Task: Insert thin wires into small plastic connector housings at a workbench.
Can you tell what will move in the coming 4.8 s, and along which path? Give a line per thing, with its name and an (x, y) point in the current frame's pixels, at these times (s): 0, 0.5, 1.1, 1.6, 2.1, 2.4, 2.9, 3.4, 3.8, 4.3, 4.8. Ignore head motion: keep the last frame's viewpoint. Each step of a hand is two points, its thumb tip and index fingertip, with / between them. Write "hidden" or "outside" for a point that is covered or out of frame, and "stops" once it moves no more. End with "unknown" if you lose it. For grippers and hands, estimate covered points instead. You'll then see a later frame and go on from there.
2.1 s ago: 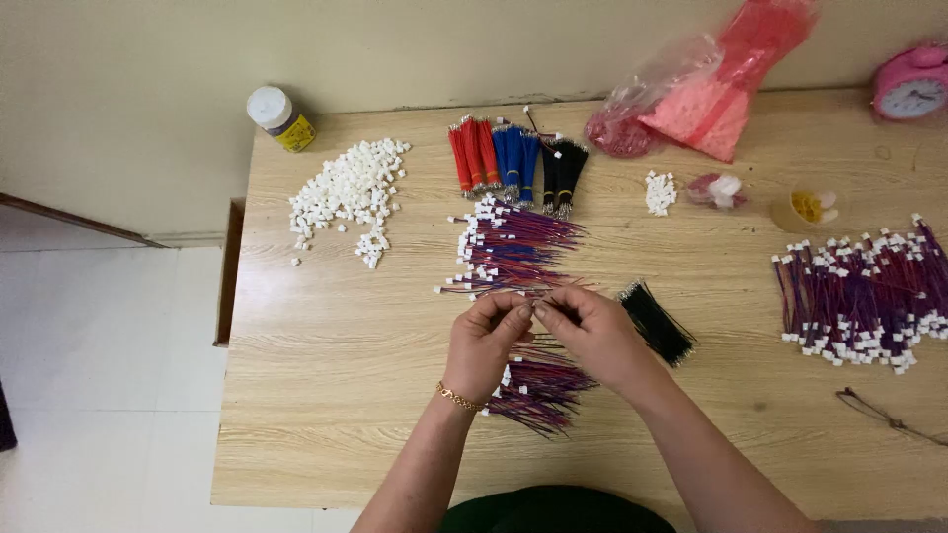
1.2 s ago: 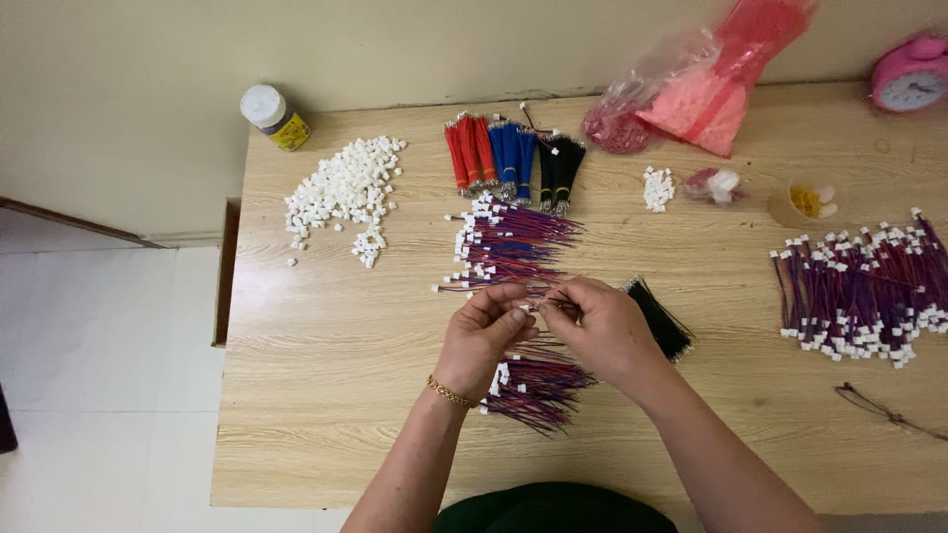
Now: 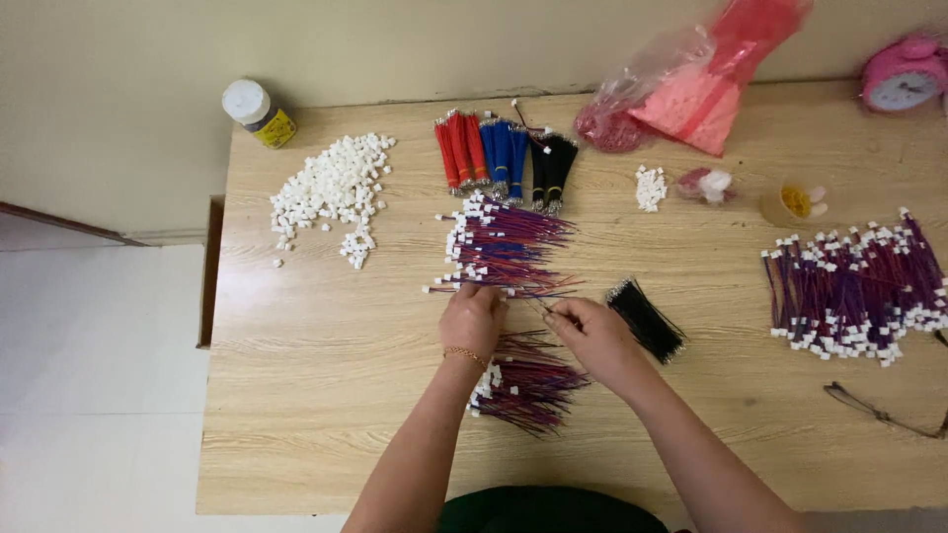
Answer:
red and blue wires with white connector: (511, 298) (513, 305) (521, 312) (520, 309) (520, 311) (521, 310) (521, 311) (517, 324) (527, 327) stops
left hand: (501, 309)/(499, 297) (501, 313)/(503, 303) (519, 314)/(519, 307) (514, 311)/(516, 301) (509, 310)/(514, 298) (510, 311)/(513, 293) (511, 311)/(510, 295) (512, 331)/(511, 316) (504, 317)/(501, 306) (520, 291)/(505, 282) (521, 291)/(513, 282)
right hand: (553, 317)/(549, 316) (545, 310)/(538, 304) (539, 316)/(531, 305) (541, 309)/(538, 305) (538, 309)/(540, 308) (535, 306)/(538, 305) (536, 306)/(540, 307) (536, 318)/(538, 328) (577, 298)/(580, 293) (566, 318)/(561, 316) (562, 313)/(555, 303)

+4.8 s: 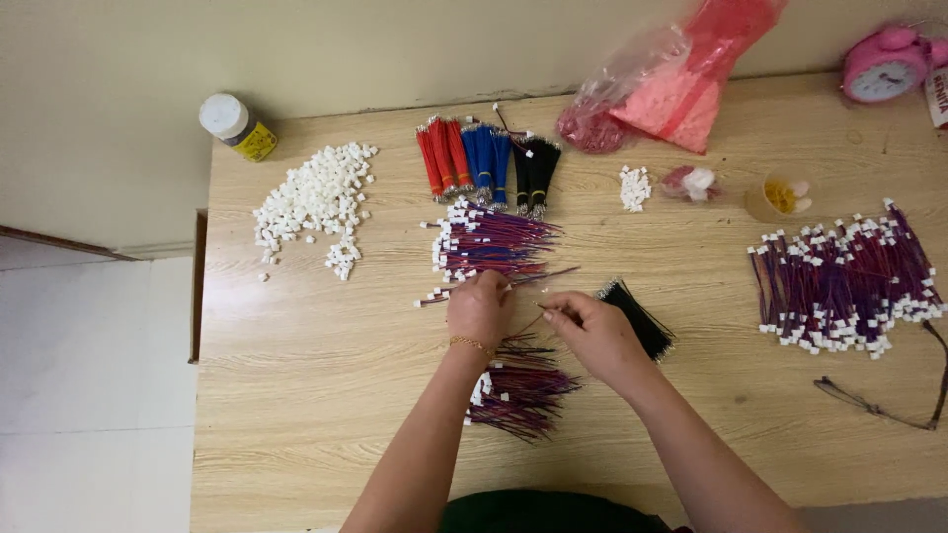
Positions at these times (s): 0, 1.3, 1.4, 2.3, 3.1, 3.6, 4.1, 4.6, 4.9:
bunch of black wires: hidden hidden hidden hidden (610, 311) (609, 312) (618, 305) (591, 307) (574, 309)
red and blue wires with white connector: (536, 278) (508, 323) (507, 324) (509, 331) (512, 347) stops
left hand: (511, 295)/(503, 286) (507, 319)/(508, 304) (506, 319)/(509, 303) (510, 330)/(509, 319) (490, 359)/(490, 352) (491, 355)/(491, 344) (503, 334)/(506, 315) (532, 318)/(542, 298) (474, 301)/(471, 292)
right hand: (550, 317)/(543, 307) (530, 317)/(527, 318) (529, 317)/(526, 318) (522, 332)/(521, 330) (602, 324)/(616, 313) (602, 328)/(612, 325) (616, 305)/(617, 297) (543, 358)/(541, 355) (556, 318)/(558, 311)

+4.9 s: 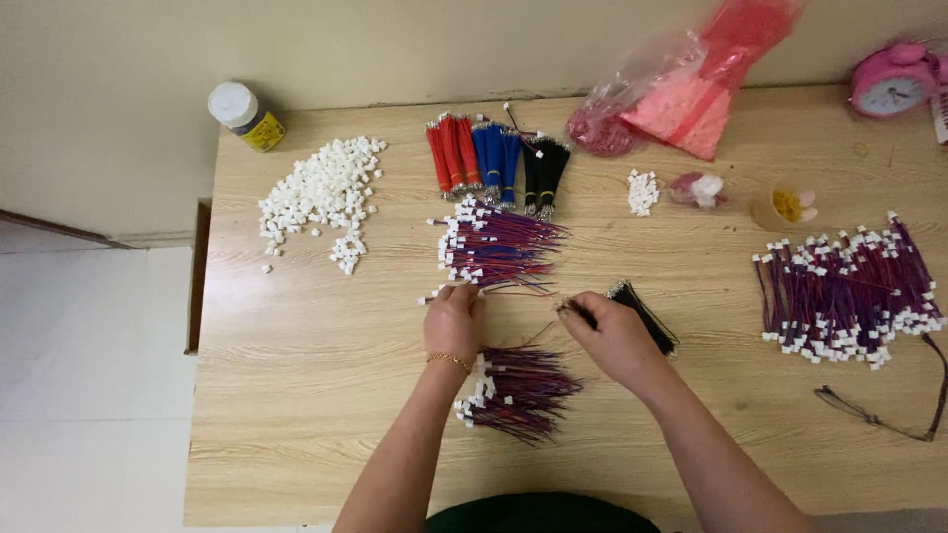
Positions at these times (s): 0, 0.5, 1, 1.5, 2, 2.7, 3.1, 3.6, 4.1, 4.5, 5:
bunch of black wires: (581, 311) (563, 301) (559, 305) (555, 310) (557, 307) (553, 311) (550, 311) (546, 318) (539, 316) (576, 284) (551, 299)
red and blue wires with white connector: (511, 287) (510, 288) (505, 305) (512, 322) (509, 321) (514, 323) (513, 324) (516, 329) (509, 336) stops
red and blue wires with white connector: (444, 295) (444, 295) (444, 295) (444, 295) (444, 295) (444, 295) (444, 295) (444, 295) (444, 295) (455, 287) (464, 288)
left hand: (478, 301)/(475, 292) (481, 298)/(475, 297) (492, 313)/(494, 304) (513, 315)/(515, 312) (505, 315)/(514, 305) (511, 321)/(512, 294) (510, 322)/(512, 297) (515, 329)/(515, 304) (508, 343)/(510, 321) (446, 291)/(446, 278) (442, 286)/(443, 283)
right hand: (562, 319)/(564, 312) (548, 307)/(544, 307) (540, 311)/(537, 305) (532, 312)/(529, 305) (534, 310)/(538, 301) (533, 321)/(539, 313) (532, 321)/(537, 312) (532, 324)/(534, 312) (533, 332)/(538, 330) (566, 288)/(564, 281) (542, 303)/(537, 316)

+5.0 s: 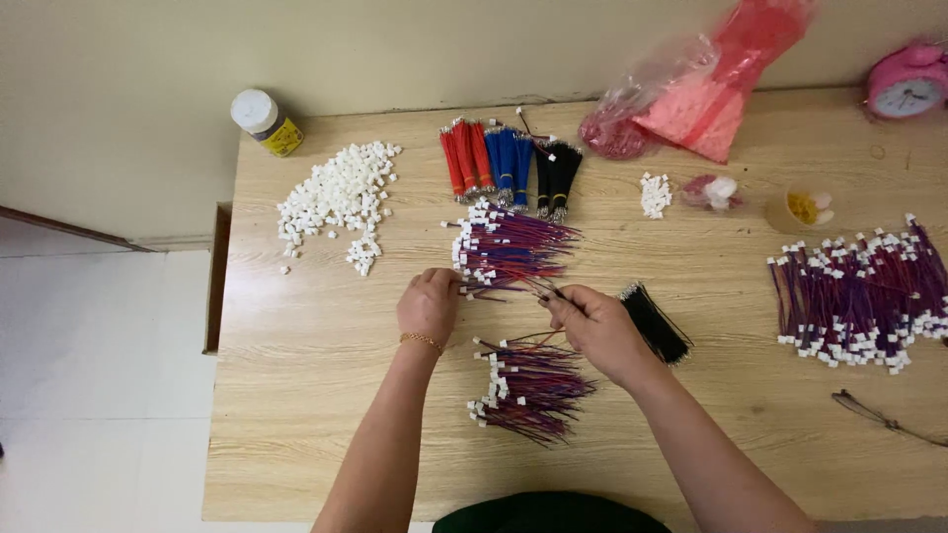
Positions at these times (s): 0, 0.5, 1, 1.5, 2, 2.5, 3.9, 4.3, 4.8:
bunch of black wires: (563, 298) (558, 308) (561, 309) (559, 313) (555, 312) (583, 288) (555, 314) (562, 311) (564, 312)
red and blue wires with white connector: (477, 287) (518, 314) (524, 321) (524, 321) (528, 322) (527, 332) hidden hidden hidden
red and blue wires with white connector: hidden (468, 294) (468, 294) (468, 294) (468, 294) (468, 294) (522, 320) (520, 311) (525, 318)
left hand: (454, 286)/(456, 282) (513, 314)/(518, 305) (523, 317)/(527, 307) (514, 311)/(524, 306) (525, 317)/(531, 311) (490, 328)/(487, 318) (520, 321)/(522, 318) (515, 318)/(514, 300) (520, 321)/(523, 306)
right hand: (554, 301)/(549, 314) (535, 314)/(536, 312) (541, 318)/(541, 314) (538, 319)/(542, 311) (538, 320)/(542, 316) (574, 291)/(567, 300) (533, 323)/(534, 316) (542, 321)/(544, 314) (544, 323)/(545, 318)

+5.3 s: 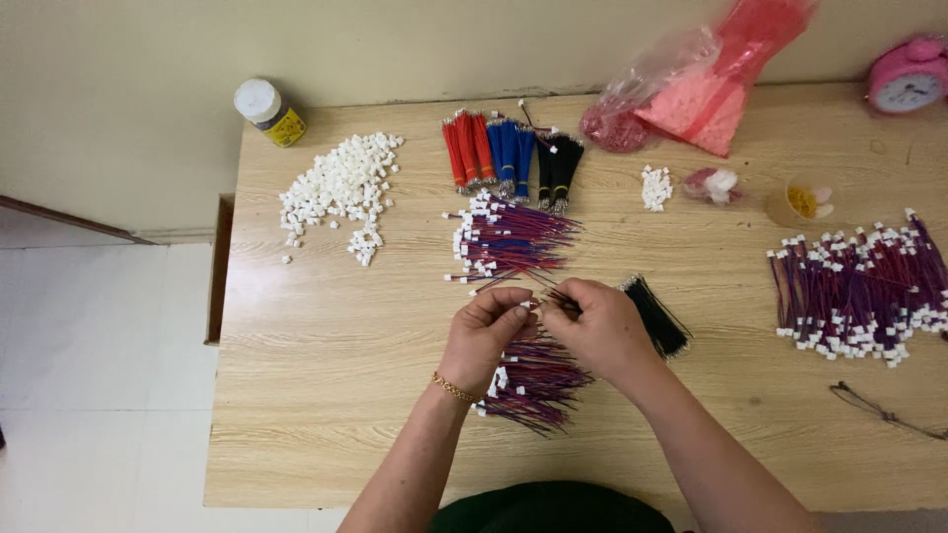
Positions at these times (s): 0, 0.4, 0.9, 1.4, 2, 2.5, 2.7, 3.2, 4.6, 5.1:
bunch of black wires: (564, 301) (563, 301) (564, 302) (557, 304) (600, 273) (572, 285) (565, 289) (561, 296) (550, 307) (574, 289)
red and blue wires with white connector: (504, 277) (504, 277) (504, 277) (504, 277) (504, 277) (510, 276) (518, 278) (524, 299) (527, 313) (530, 309)
left hand: (525, 313)/(529, 297) (525, 314)/(527, 301) (524, 313)/(525, 301) (526, 317)/(519, 300) (480, 310)/(474, 299) (492, 288)/(487, 277) (504, 282)/(501, 269) (513, 296)/(522, 288) (522, 317)/(525, 309) (494, 289)/(487, 277)
right hand: (544, 307)/(551, 306) (548, 307)/(553, 305) (545, 307)/(550, 305) (540, 311)/(543, 310) (583, 273)/(580, 273) (553, 285)/(551, 283) (540, 288)/(542, 282) (541, 298)/(544, 293) (539, 315)/(541, 310) (565, 294)/(566, 285)

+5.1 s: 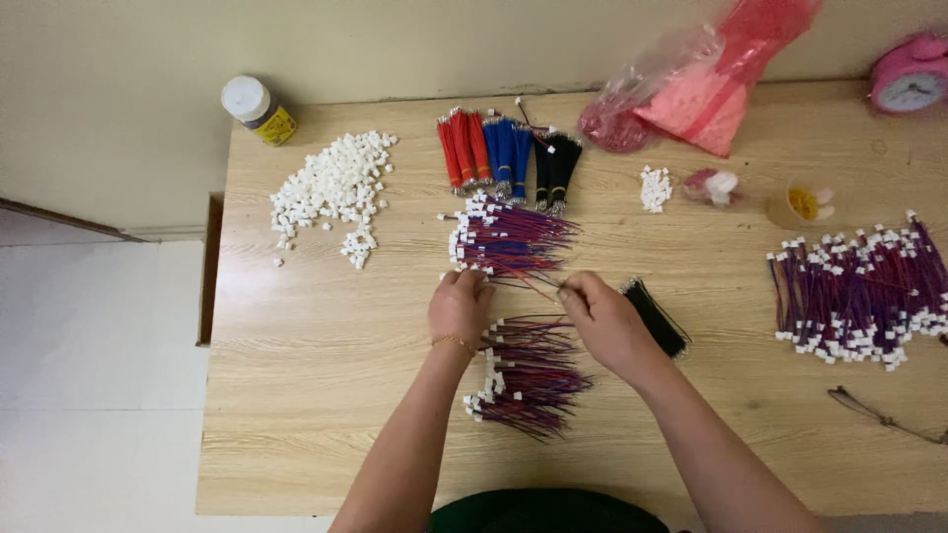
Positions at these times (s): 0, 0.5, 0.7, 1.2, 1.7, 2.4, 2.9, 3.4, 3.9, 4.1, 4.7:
bunch of black wires: (572, 295) (565, 298) (562, 305) (557, 308) (557, 307) (555, 309) (556, 311) (554, 315) (623, 279) (641, 285) (599, 310)
red and blue wires with white connector: (507, 283) (509, 278) (517, 284) (525, 311) (521, 308) (522, 313) (525, 316) (525, 322) (536, 318) (536, 318) (549, 315)
left hand: (491, 291)/(483, 279) (490, 293)/(485, 284) (501, 307)/(504, 294) (519, 313)/(521, 306) (509, 312)/(513, 300) (509, 314)/(516, 303) (513, 318)/(518, 307) (519, 323)/(523, 315) (506, 358)/(511, 352) (524, 356)/(519, 344) (544, 337)/(536, 324)
right hand: (562, 300)/(563, 290) (551, 307)/(547, 299) (543, 307)/(542, 300) (533, 314)/(533, 308) (534, 312)/(540, 305) (533, 313)/(536, 305) (536, 314)/(540, 310) (534, 318)/(537, 315) (617, 285)/(601, 285) (638, 282)/(635, 281) (586, 314)/(581, 308)

